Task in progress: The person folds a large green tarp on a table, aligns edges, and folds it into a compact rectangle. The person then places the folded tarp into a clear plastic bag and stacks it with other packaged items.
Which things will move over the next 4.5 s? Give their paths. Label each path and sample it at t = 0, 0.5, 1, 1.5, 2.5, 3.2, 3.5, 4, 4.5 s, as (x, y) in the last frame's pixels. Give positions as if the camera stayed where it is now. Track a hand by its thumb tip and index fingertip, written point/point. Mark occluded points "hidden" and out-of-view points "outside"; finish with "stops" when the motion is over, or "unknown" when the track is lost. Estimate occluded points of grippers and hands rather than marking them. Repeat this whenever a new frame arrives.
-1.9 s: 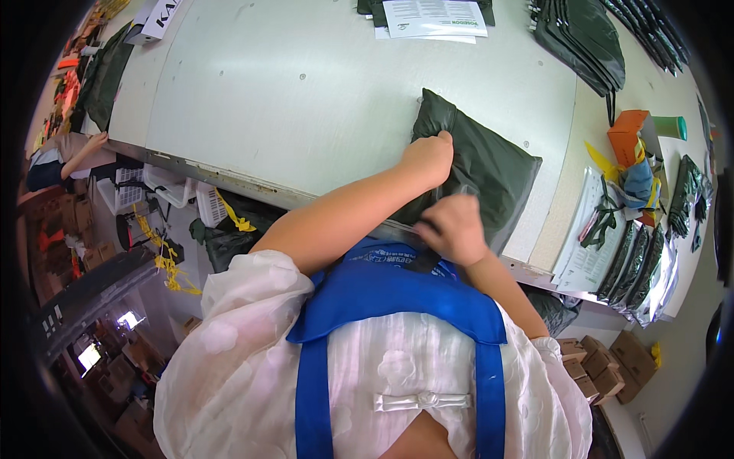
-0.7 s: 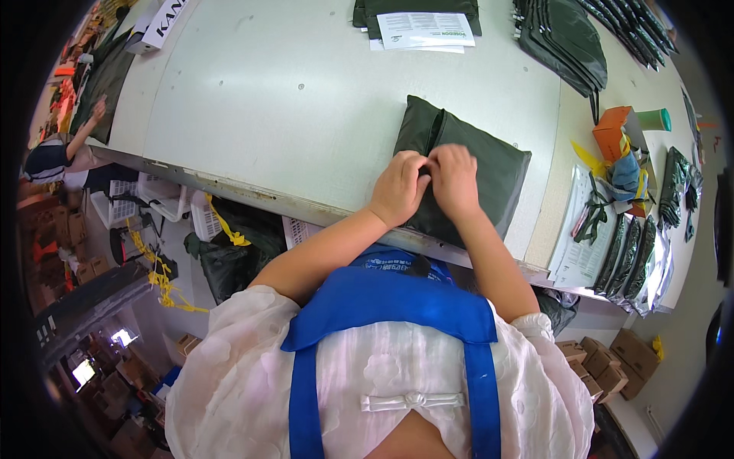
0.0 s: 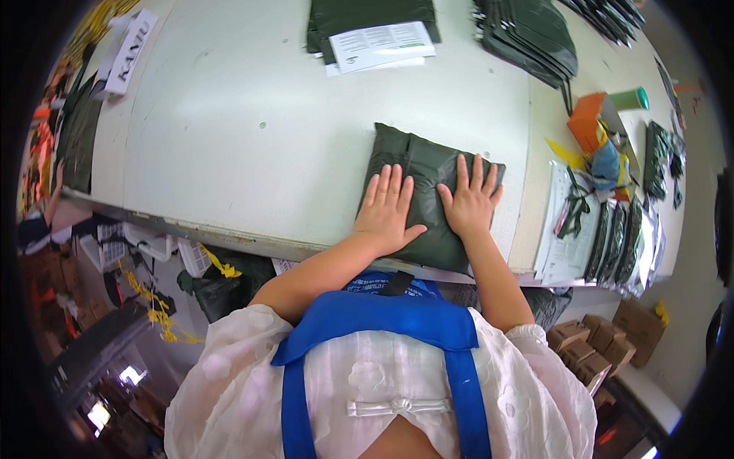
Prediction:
bagged green rainwear with printed label: (431, 197) (437, 196) (571, 273) (667, 255) (660, 246) stops
left hand: (421, 226)/(407, 178) (403, 189)/(408, 186) (532, 282)/(532, 261) (513, 251)/(515, 229) (490, 257)/(494, 231) (498, 251)/(501, 231) (566, 265)/(571, 236) (616, 239)/(596, 208) (622, 252)/(614, 224)
right hand: (440, 186)/(462, 158) (394, 222)/(447, 193) (621, 332)/(622, 318) (675, 305)/(678, 293) (666, 254)/(672, 253) (628, 276)/(617, 276) (624, 278)/(616, 283) (637, 284)/(625, 269) (625, 302)/(619, 285)

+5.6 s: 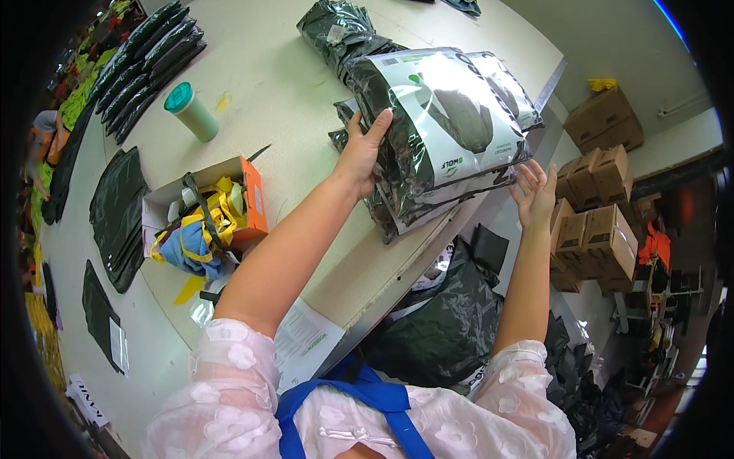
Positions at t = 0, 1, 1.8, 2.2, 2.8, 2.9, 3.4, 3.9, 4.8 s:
bagged green rainwear with printed label: (510, 90) (552, 93) (452, 108) stops
stack of bagged rainwear: (442, 124) (436, 122) (416, 156) (411, 166) (411, 169) (411, 171) (409, 166) (405, 156) (397, 160)
bagged green rainwear with printed label: hidden hidden hidden hidden hidden hidden (558, 130) (551, 59) (468, 100)
left hand: (390, 113)/(361, 119) (418, 177)/(383, 145) (416, 183)/(383, 151) (406, 191)/(375, 159) (405, 192)/(376, 159) (404, 192)/(376, 160) (405, 187)/(375, 158) (411, 185)/(379, 156) (404, 197)/(378, 163)
right hand: (554, 165)/(528, 160) (586, 110)/(582, 104) (535, 168)/(524, 173) (513, 140)/(503, 139) (517, 137)/(507, 133) (524, 144)/(514, 139) (560, 134)/(559, 131) (590, 113)/(576, 106) (501, 150)/(494, 147)

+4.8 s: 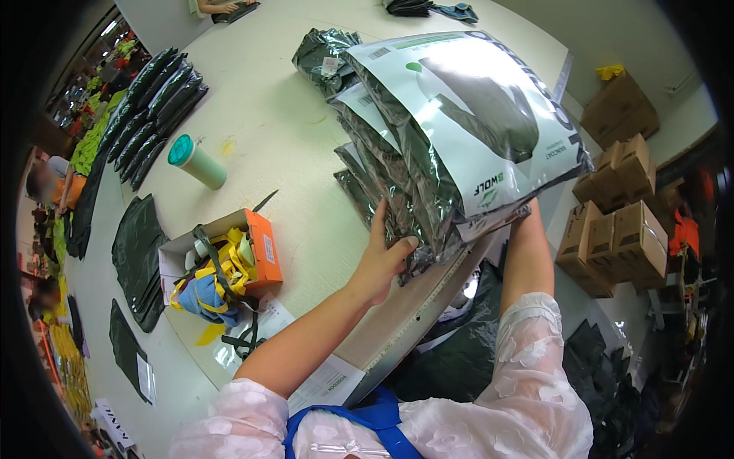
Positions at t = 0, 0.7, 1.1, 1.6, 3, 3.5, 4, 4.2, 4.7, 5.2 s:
bagged green rainwear with printed label: (390, 143) (390, 143) (390, 143) (390, 143) (390, 143) (397, 194) (394, 187) (390, 198) (414, 177) (466, 122)
stack of bagged rainwear: (401, 201) (408, 193) (401, 194) (400, 188) (397, 241) (394, 225) (387, 213) (391, 220) (413, 194) (458, 139)
bagged green rainwear with printed label: (470, 126) (470, 126) (470, 126) (470, 126) (470, 126) (453, 208) (459, 221) (451, 218) (477, 189) (489, 114)
bagged green rainwear with printed label: hidden (667, 75) (485, 83) (498, 93) (498, 93) (450, 114) (449, 118) (444, 118) (452, 100) (494, 61)
short stack of bagged rainwear: (358, 186) (358, 186) (358, 186) (358, 186) (358, 186) (389, 243) (362, 193) (360, 188) (373, 174) (419, 140)
left hand: (412, 240)/(384, 203) (421, 238)/(391, 201) (421, 233)/(392, 197) (428, 236)/(394, 195) (492, 139)/(485, 85) (339, 160)/(315, 154) (388, 201)/(376, 198) (383, 207)/(373, 203) (411, 188)/(395, 186) (466, 130)/(435, 138)
right hand: (518, 165)/(511, 163) (694, 161)/(686, 147) (567, 121)/(551, 117) (597, 56)/(604, 60) (569, 182)/(549, 184) (548, 136)/(527, 137) (533, 148)/(515, 148) (536, 147)/(518, 146) (448, 251)/(509, 223) (434, 243)/(469, 215)

